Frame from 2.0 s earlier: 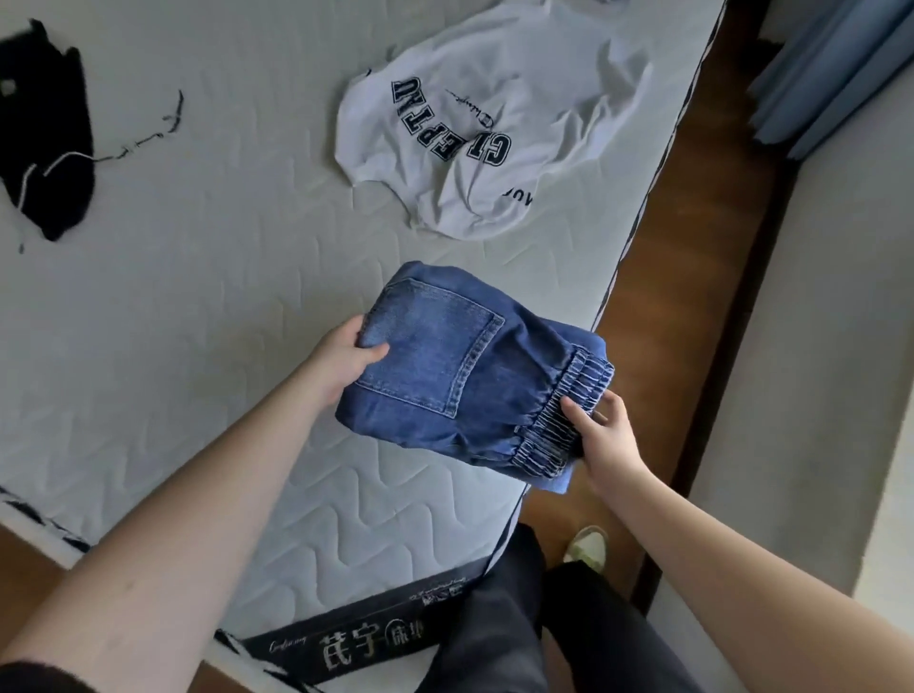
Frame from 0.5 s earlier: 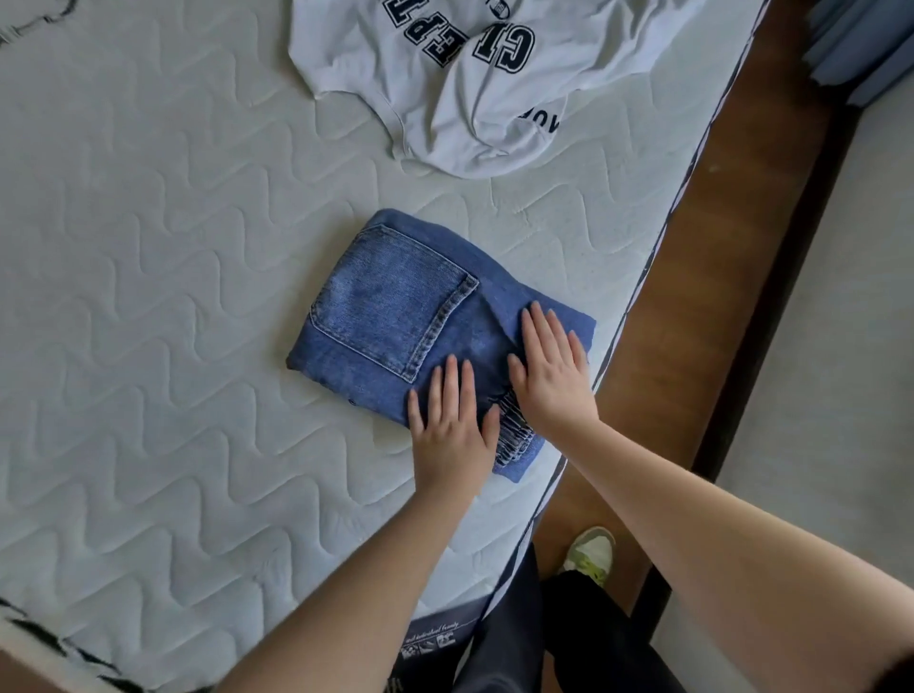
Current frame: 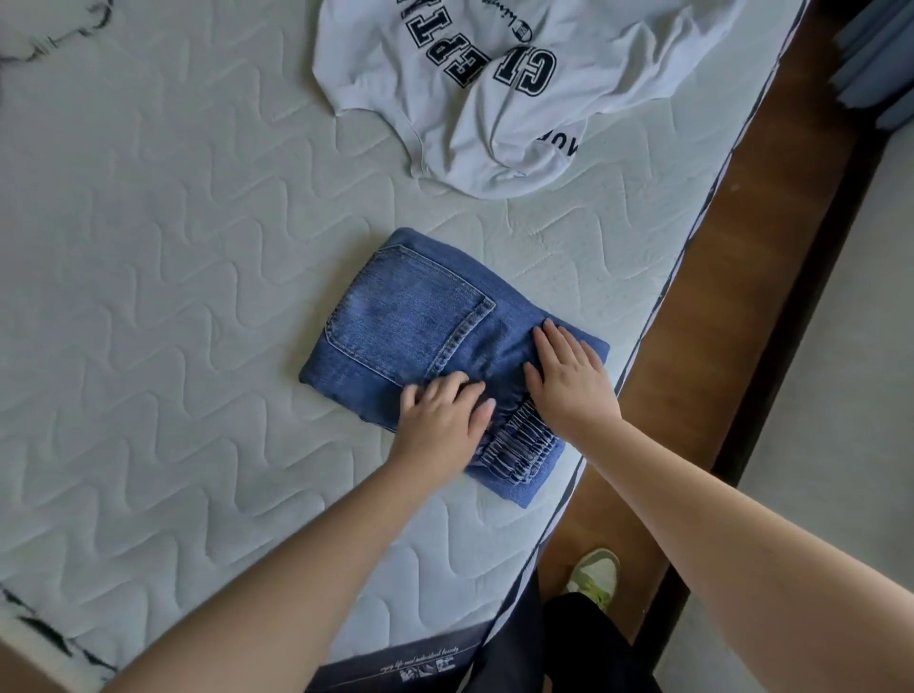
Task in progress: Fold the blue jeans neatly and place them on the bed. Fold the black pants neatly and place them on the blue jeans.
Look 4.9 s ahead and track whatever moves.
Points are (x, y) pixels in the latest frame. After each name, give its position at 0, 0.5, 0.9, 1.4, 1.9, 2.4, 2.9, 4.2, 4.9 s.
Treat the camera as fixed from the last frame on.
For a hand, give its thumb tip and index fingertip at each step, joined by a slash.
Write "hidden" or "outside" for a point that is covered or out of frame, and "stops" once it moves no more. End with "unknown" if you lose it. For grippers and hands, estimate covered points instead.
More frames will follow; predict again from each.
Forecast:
left hand: (489, 401)/(477, 378) (404, 333)/(390, 289) (393, 347)/(386, 310) (415, 242)/(417, 241) (408, 246)/(394, 249) (405, 315)/(388, 271) (523, 538)/(523, 485) unknown
right hand: (528, 359)/(541, 323) (458, 349)/(470, 296) (456, 345)/(468, 296) (468, 359)/(477, 304) (495, 381)/(529, 317) (496, 381)/(527, 317) (566, 496)/(563, 435) unknown

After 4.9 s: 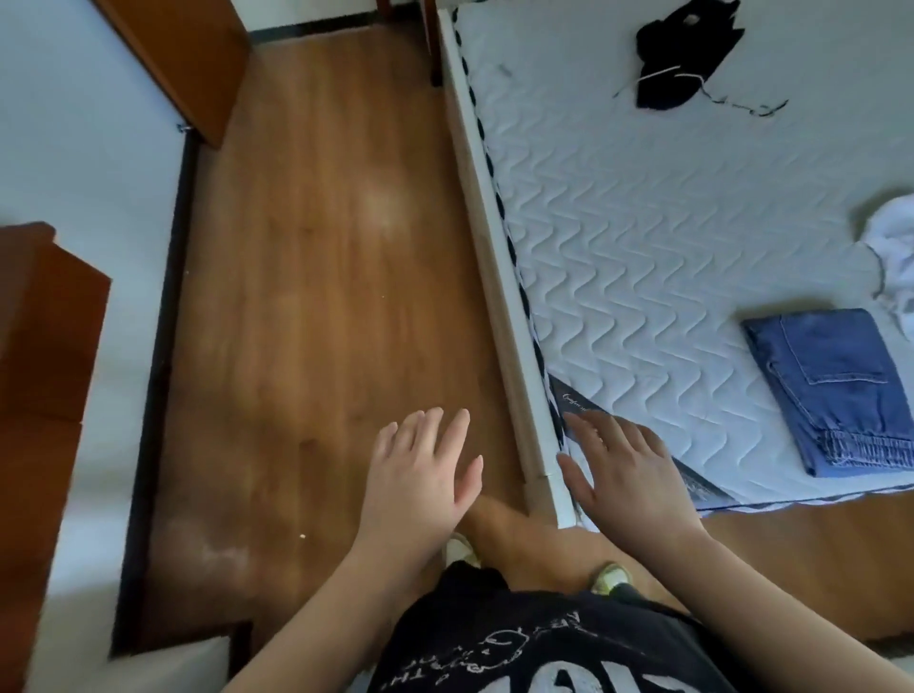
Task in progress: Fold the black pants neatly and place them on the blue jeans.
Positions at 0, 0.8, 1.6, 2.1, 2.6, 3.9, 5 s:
left hand: (469, 456)/(454, 419) (407, 307)/(393, 295) (335, 118)/(329, 114) (334, 40)/(334, 38) outside outside (652, 70)/(683, 52)
right hand: (568, 451)/(578, 428) (465, 299)/(478, 288) (377, 116)/(396, 118) (374, 32)/(394, 44) outside outside (651, 72)/(679, 62)

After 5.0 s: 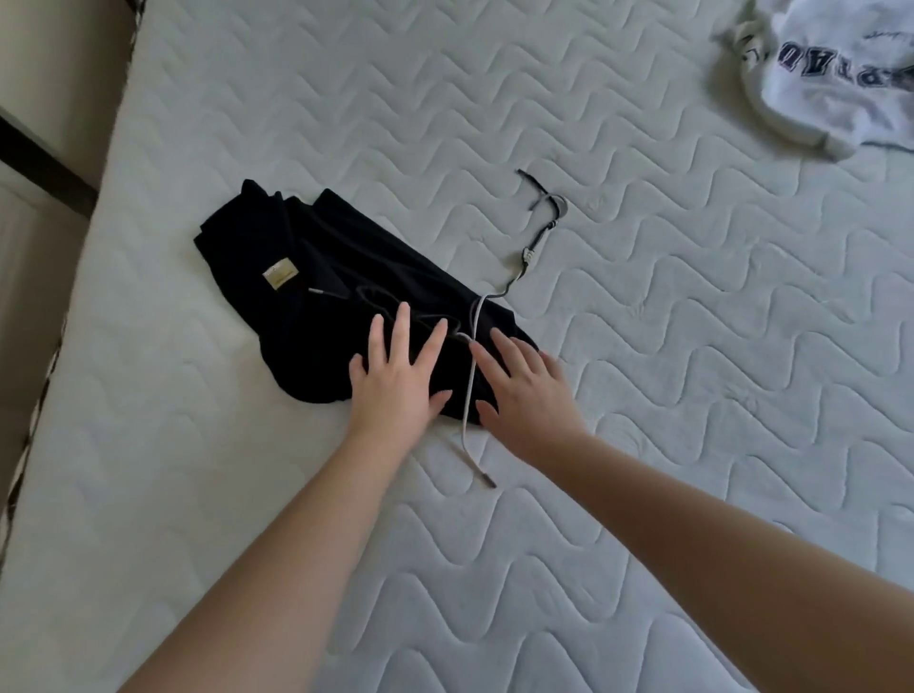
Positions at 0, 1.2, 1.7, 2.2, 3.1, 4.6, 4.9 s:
black drawstring shorts: (357, 307) (478, 480) (479, 489) (468, 482) (478, 473) hidden hidden
left hand: (446, 389)/(438, 320) outside/(507, 672) (525, 684)/(512, 642) (519, 684)/(506, 636) (426, 667)/(432, 618) unknown
right hand: (477, 400)/(476, 336) (622, 673)/(611, 646) (608, 629)/(634, 672) (572, 517)/(557, 497) (663, 619)/(654, 604) unknown

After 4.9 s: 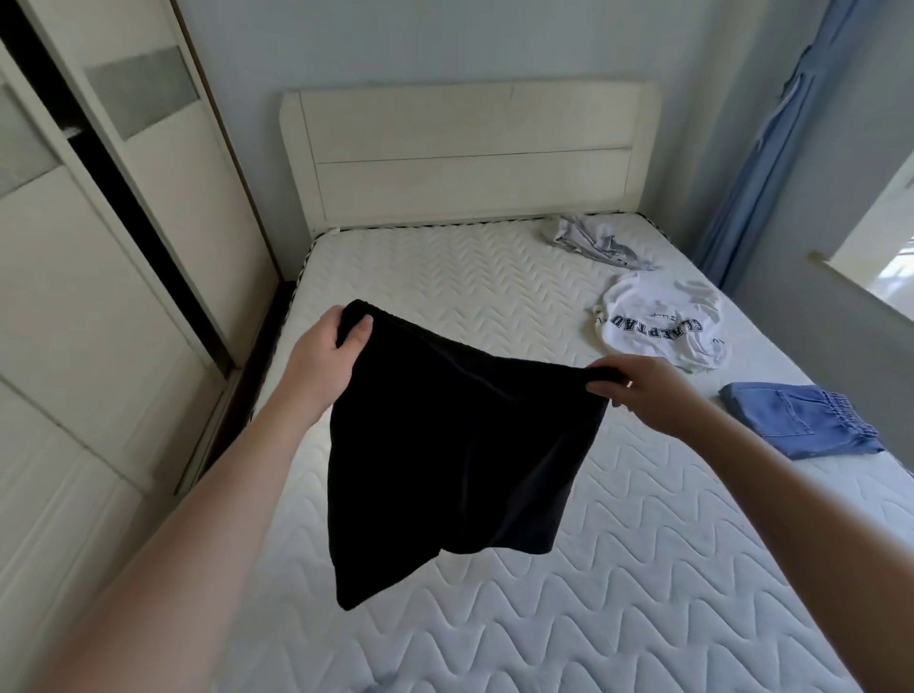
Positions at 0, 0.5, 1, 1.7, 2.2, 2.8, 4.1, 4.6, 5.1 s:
black drawstring shorts: (454, 446) (485, 406) (485, 393) (506, 429) (505, 424) (519, 485) (575, 482) (551, 485) (499, 468)
left hand: (369, 314)/(369, 329) (368, 277)/(373, 256) (373, 268)/(378, 249) (386, 312)/(400, 287) (400, 361)/(409, 346) (467, 440)/(541, 423) (543, 405)/(549, 397) (535, 392)/(532, 389) (520, 391)/(516, 387)
right hand: (589, 389)/(583, 383) (620, 328)/(599, 318) (627, 346)/(647, 344) (632, 327)/(614, 317) (644, 329)/(634, 319) (603, 330)/(601, 313) (548, 387)/(553, 387) (607, 371)/(598, 373) (568, 424)/(557, 398)

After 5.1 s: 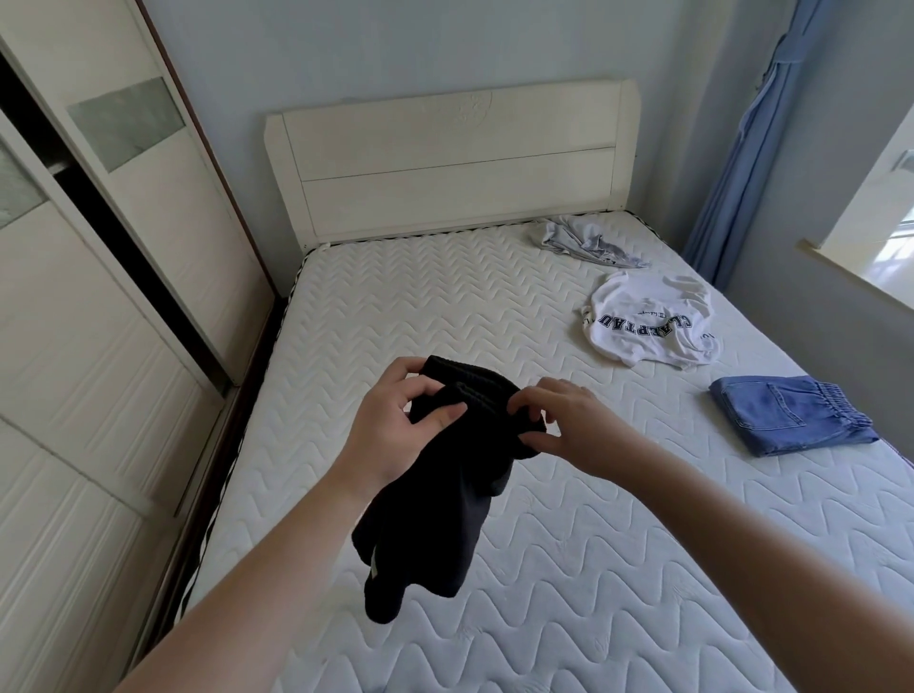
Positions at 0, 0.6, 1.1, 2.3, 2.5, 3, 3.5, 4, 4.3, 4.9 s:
black drawstring shorts: (446, 483) (466, 508) (473, 474) (481, 478) (489, 479) (499, 521) (519, 531) (630, 508) (638, 490) (645, 511)
left hand: (461, 406)/(457, 402) (437, 400)/(430, 404) (416, 376)/(417, 388) (434, 406)/(419, 404) (441, 424)/(437, 368) (504, 442)/(517, 372) (540, 441)/(546, 420) (660, 421)/(660, 403) (649, 404)/(654, 388) (534, 470)/(526, 449)
right hand: (519, 435)/(507, 409) (525, 398)/(539, 413) (515, 425)/(511, 426) (522, 406)/(554, 394) (531, 408)/(553, 393) (511, 414)/(544, 379) (597, 509)/(584, 500) (712, 536)/(663, 542) (713, 521)/(679, 521) (757, 516)/(747, 486)

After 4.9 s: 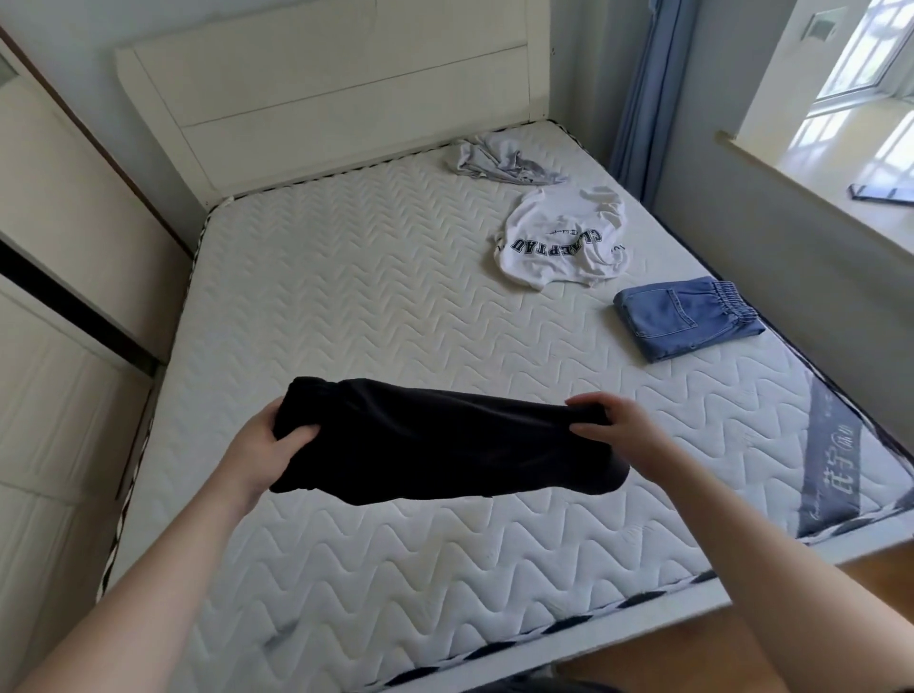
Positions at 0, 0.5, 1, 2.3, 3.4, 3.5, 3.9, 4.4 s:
black drawstring shorts: (450, 443) (463, 529) (398, 661) (507, 592) (387, 536) (389, 529) (393, 532) (393, 519)
left hand: (321, 423)/(319, 402) (313, 528)/(320, 491) (236, 682)/(253, 630) (383, 592)/(374, 571) (291, 557)/(281, 559) (291, 550)/(283, 551) (290, 549)/(283, 556) (307, 585)/(281, 580)
right hand: (569, 430)/(565, 403) (597, 454)/(594, 446) (576, 505)/(562, 492) (628, 521)/(625, 513) (424, 454)/(421, 449) (418, 450)/(418, 443) (412, 448)/(418, 438) (332, 561)/(331, 534)

